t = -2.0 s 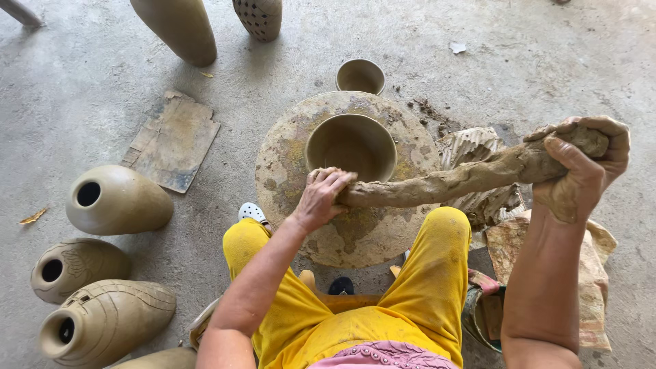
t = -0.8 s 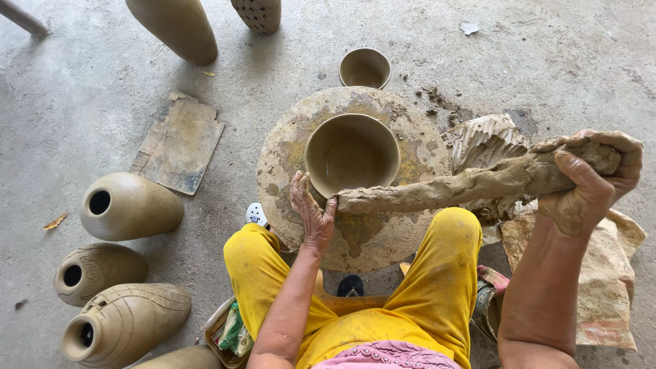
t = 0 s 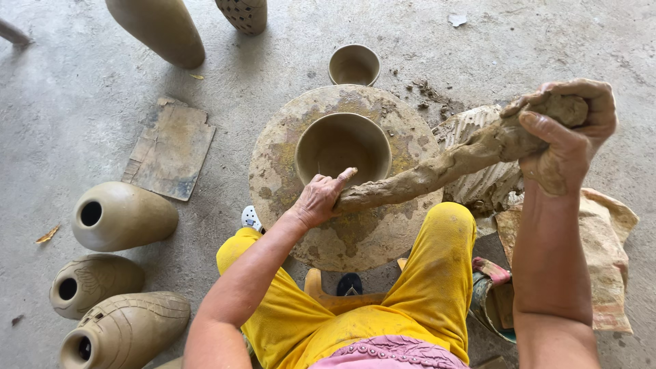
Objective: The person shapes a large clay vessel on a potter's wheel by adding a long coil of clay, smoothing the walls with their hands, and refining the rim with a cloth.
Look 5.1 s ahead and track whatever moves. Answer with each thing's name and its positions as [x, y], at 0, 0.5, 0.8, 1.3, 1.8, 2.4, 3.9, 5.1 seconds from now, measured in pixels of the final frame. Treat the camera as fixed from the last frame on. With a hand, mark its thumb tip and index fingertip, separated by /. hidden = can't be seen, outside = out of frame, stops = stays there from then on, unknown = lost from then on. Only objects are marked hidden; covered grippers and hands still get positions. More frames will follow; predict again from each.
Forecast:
long clay coil: [466, 159] [462, 147] [461, 143] [454, 130] [457, 119] [455, 116] [444, 150] [430, 159]
left hand: [343, 207]/[352, 164] [348, 226]/[363, 161] [363, 213]/[371, 165] [368, 212]/[369, 157] [375, 209]/[375, 153] [376, 188]/[378, 140] [354, 200]/[374, 163] [350, 216]/[376, 162]
right hand: [535, 109]/[562, 99] [524, 90]/[550, 77] [519, 87]/[545, 69] [511, 65]/[535, 48] [508, 58]/[530, 37] [508, 55]/[530, 38] [491, 108]/[513, 91] [471, 124]/[488, 110]

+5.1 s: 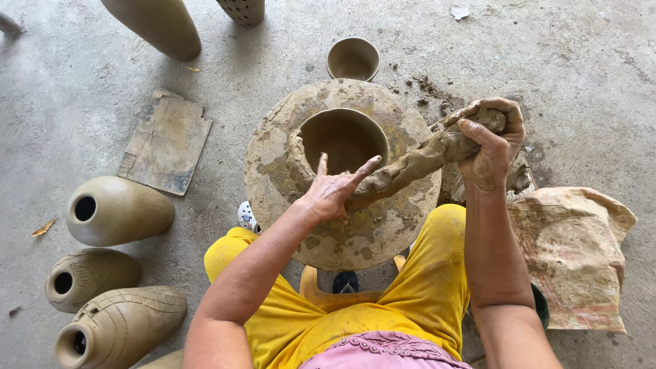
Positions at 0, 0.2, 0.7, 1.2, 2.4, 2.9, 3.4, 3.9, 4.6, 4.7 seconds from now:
long clay coil: [428, 156] [428, 157] [433, 155] [436, 143] [412, 144] [405, 169] [411, 171] stops
left hand: [346, 212]/[373, 158] [358, 209]/[372, 158] [360, 205]/[377, 157] [365, 198]/[382, 146] [294, 217]/[272, 210] [318, 176]/[295, 154] [346, 192]/[374, 157] [350, 188]/[373, 159] [368, 209]/[381, 153] [357, 190]/[383, 153]
right hand: [470, 121]/[488, 106] [472, 122]/[492, 107] [474, 123]/[494, 108] [471, 107]/[488, 92] [461, 95]/[478, 80] [459, 127]/[474, 115] [445, 143]/[461, 130] [439, 146]/[454, 133] stops

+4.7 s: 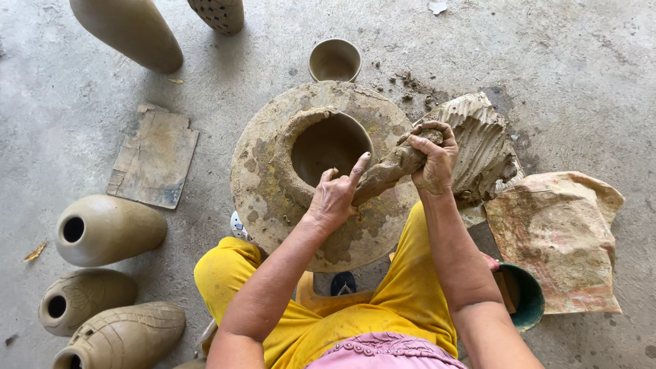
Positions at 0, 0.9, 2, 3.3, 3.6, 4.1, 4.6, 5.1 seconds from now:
long clay coil: [395, 167] [393, 148] [383, 179] [380, 184] [381, 179] [379, 170] [379, 161] [375, 160]
left hand: [341, 192]/[363, 153] [356, 185]/[366, 144] [345, 215]/[349, 150] [340, 197]/[358, 159] [355, 201]/[362, 161] [346, 184]/[360, 145] [349, 179]/[360, 140] [378, 195]/[357, 129]
right hand: [415, 138]/[428, 125] [406, 119]/[417, 108] [397, 170]/[397, 156] [388, 175]/[389, 165] [387, 170]/[389, 162] [382, 154]/[385, 149] [406, 109]/[405, 112] [393, 163]/[406, 135]

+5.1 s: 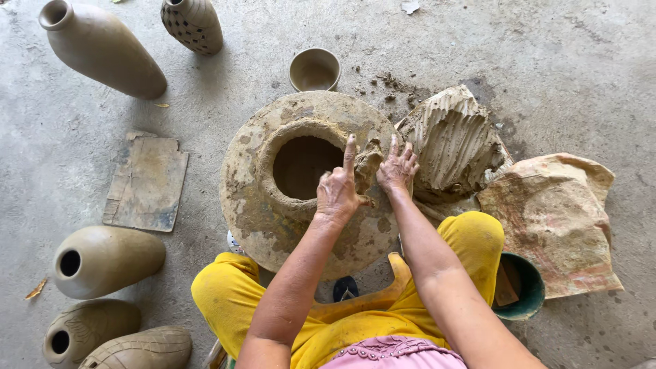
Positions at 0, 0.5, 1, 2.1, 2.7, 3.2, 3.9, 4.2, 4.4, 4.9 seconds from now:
long clay coil: [367, 164] [361, 173] [356, 185] [497, 114] [455, 128] stops
left hand: [371, 200]/[342, 138] [339, 196]/[334, 144] [347, 201]/[330, 154] [331, 210]/[343, 162] [349, 220]/[346, 156] [335, 195]/[336, 152] [350, 216]/[341, 148] [350, 197]/[328, 144] [354, 211]/[337, 146] [363, 198]/[339, 132]
right hand: [387, 164]/[397, 134] [386, 164]/[411, 156] [372, 185]/[359, 157] [443, 136]/[488, 113] [367, 175]/[378, 153] [365, 178]/[379, 163] [358, 190]/[378, 174] [353, 196]/[375, 180] [365, 185]/[385, 167] [371, 185]/[393, 166]

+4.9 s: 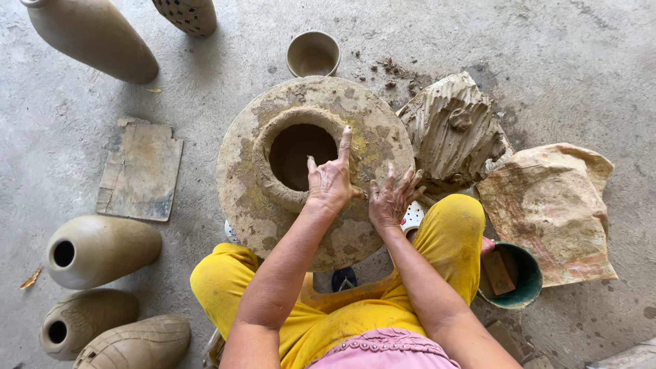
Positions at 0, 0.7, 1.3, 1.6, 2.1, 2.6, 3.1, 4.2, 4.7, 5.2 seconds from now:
round potter's wheel: [315, 173] [318, 179] [314, 179] [312, 182] [310, 181] [310, 179] [312, 181] [308, 184] stops
left hand: [365, 195]/[341, 128] [322, 211]/[316, 172] [337, 180]/[334, 178] [346, 170]/[340, 166] [315, 212]/[306, 180] [327, 189]/[326, 182] [350, 177]/[329, 163] [344, 176]/[332, 178] [311, 193]/[297, 162] [324, 206]/[301, 198]
right hand: [372, 181]/[395, 162] [370, 166]/[376, 148] [366, 193]/[362, 184] [328, 230]/[327, 223] [375, 174]/[371, 147] [359, 187]/[364, 177] [321, 275]/[305, 259] [341, 212]/[355, 191] [350, 222]/[343, 227] [359, 173]/[351, 150]

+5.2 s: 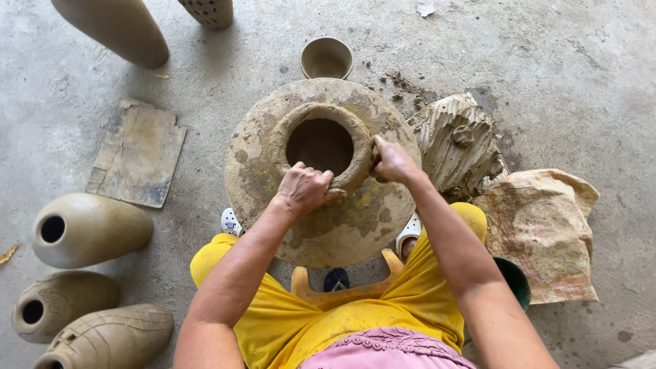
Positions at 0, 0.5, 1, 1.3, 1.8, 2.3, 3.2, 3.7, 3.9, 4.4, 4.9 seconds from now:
wide-mouthed wet clay vessel: [321, 151] [324, 153] [322, 154] [324, 154] [324, 154] [324, 154] [323, 155] [328, 158] stops
left hand: [345, 193]/[323, 183] [343, 181]/[339, 182] [343, 175]/[342, 179] [340, 166]/[329, 120] [291, 201]/[277, 175] [324, 217]/[274, 184] [313, 205]/[269, 183] [312, 206]/[273, 183] [310, 207]/[271, 185] stops
right hand: [378, 167]/[373, 145] [344, 215]/[358, 196] [311, 230]/[314, 214] [279, 256]/[274, 219] [562, 196]/[601, 187] [472, 155]/[467, 145] [336, 182]/[336, 172] [344, 187]/[334, 180] [337, 191]/[338, 179] [330, 184]/[326, 175] [336, 184]/[332, 181]

